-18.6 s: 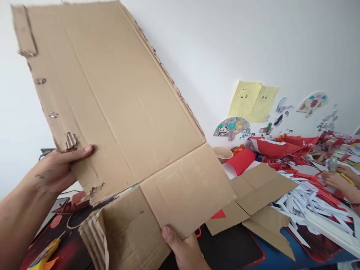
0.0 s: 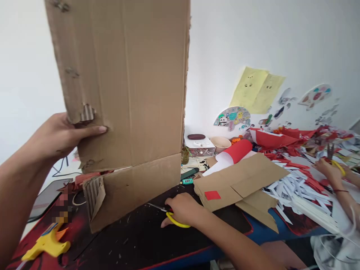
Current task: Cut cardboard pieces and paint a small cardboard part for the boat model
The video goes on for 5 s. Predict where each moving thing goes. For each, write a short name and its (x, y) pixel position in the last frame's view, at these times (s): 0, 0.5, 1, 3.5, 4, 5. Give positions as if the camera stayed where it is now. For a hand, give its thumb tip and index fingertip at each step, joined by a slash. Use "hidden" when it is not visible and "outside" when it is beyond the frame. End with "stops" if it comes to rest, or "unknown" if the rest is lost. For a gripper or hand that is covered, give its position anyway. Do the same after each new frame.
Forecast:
large cardboard sheet: (127, 75) (171, 67) (184, 87) (224, 120) (240, 98) (197, 85)
folded cardboard flap: (135, 187) (137, 174) (102, 183) (122, 244) (139, 228) hidden
left hand: (108, 131)/(100, 124) (127, 121)/(121, 111) (111, 115)/(115, 101) (126, 224)/(129, 195) (134, 208)/(132, 189) unknown
right hand: (159, 228)/(168, 207) (167, 219)/(168, 207) (180, 190)/(176, 188) (213, 164)/(217, 157) (220, 163)/(224, 157) (189, 149)/(187, 138)

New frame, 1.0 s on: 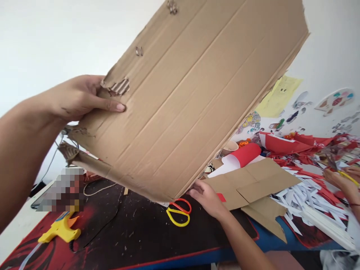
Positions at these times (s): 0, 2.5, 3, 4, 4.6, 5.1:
large cardboard sheet: (200, 86) (237, 122) (257, 100) (215, 85) (193, 155) (212, 162)
folded cardboard flap: (115, 176) (131, 236) (146, 222) hidden hidden (134, 192)
left hand: (128, 111)/(130, 97) (135, 218)/(137, 189) (142, 203)/(140, 184) unknown
right hand: (188, 190)/(183, 187) (223, 166)/(226, 160) (232, 166)/(235, 160) (202, 149)/(199, 138) (219, 179)/(211, 178) (196, 200)/(187, 212)

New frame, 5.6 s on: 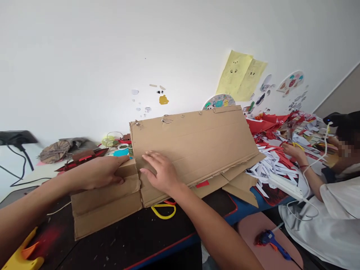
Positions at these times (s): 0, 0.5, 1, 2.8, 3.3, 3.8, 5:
large cardboard sheet: (194, 150) (195, 150) (194, 150) (189, 153) (192, 154) (185, 153) (182, 153)
folded cardboard flap: (107, 201) (113, 197) (117, 200) hidden (102, 214) (118, 186) (118, 186)
left hand: (118, 171)/(129, 159) (123, 173)/(130, 166) (123, 175)/(130, 175) unknown
right hand: (140, 169)/(138, 157) (143, 174)/(141, 163) (145, 172)/(140, 165) (150, 172)/(146, 168) stops

